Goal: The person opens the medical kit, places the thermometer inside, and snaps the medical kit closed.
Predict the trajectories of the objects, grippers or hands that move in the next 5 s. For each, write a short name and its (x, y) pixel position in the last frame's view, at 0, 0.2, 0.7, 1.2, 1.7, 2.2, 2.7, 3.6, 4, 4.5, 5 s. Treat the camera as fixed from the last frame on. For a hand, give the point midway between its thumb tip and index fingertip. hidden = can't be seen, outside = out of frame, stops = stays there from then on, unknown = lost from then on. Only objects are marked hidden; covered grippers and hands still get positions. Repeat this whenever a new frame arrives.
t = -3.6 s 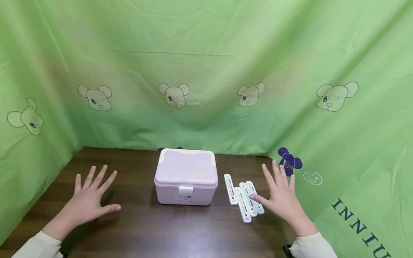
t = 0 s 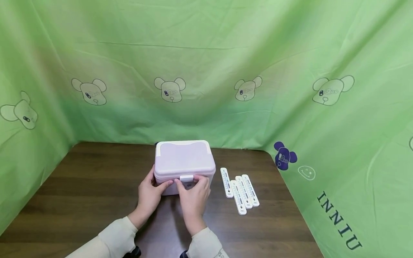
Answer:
right hand: (197, 179) (196, 179) (194, 181) (195, 180) (195, 180) (197, 179) (197, 178) (201, 174) (203, 177) (203, 184) (202, 189)

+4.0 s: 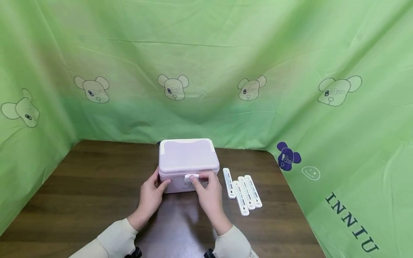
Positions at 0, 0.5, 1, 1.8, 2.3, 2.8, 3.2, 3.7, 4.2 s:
left hand: (176, 172) (176, 172) (174, 173) (171, 170) (172, 168) (173, 173) (171, 176) (170, 163) (169, 144)
right hand: (205, 177) (206, 184) (204, 189) (229, 183) (227, 175) (227, 180) (228, 183) (231, 170) (233, 151)

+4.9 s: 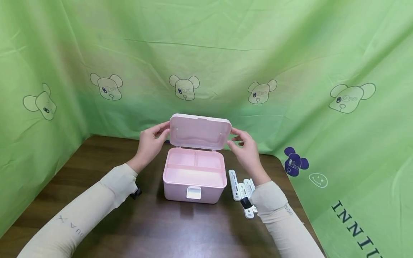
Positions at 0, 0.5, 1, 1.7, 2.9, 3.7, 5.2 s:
left hand: (181, 127) (184, 140) (183, 143) (183, 145) (182, 150) (180, 169) (181, 172)
right hand: (240, 135) (234, 145) (233, 148) (232, 152) (232, 155) (247, 171) (272, 205)

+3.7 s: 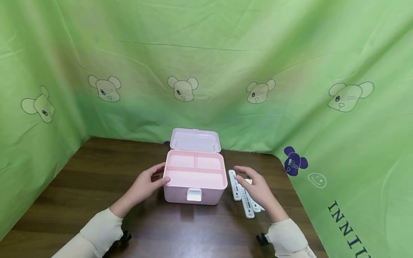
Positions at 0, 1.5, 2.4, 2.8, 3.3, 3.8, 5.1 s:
thermometer in white case: (257, 199) (257, 199) (264, 192) (266, 181) (256, 165) (237, 162) (208, 176)
right hand: (246, 172) (273, 205) (277, 202) (282, 192) (276, 171) (258, 164) (230, 174)

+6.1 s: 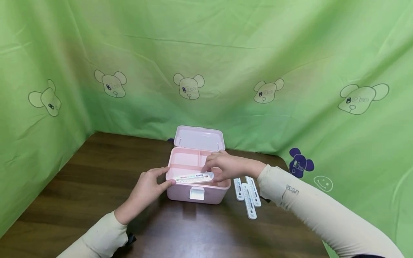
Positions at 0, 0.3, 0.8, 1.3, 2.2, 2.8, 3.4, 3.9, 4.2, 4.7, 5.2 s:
right hand: (218, 178) (214, 179) (214, 182) (215, 183) (223, 174) (248, 173) (271, 187) (271, 200) (270, 202) (268, 201) (272, 200)

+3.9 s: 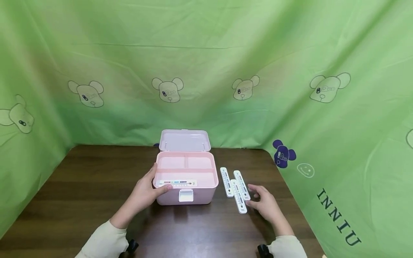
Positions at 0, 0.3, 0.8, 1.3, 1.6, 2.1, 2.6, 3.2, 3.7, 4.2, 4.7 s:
thermometer in white case: (242, 185) (242, 185) (241, 185) (242, 183) (245, 180) (244, 170) (240, 162) (234, 159) (225, 161) (212, 170) (206, 170)
right hand: (258, 193) (258, 195) (257, 194) (260, 193) (264, 188) (266, 176) (263, 166) (258, 159) (248, 158) (234, 165) (229, 165)

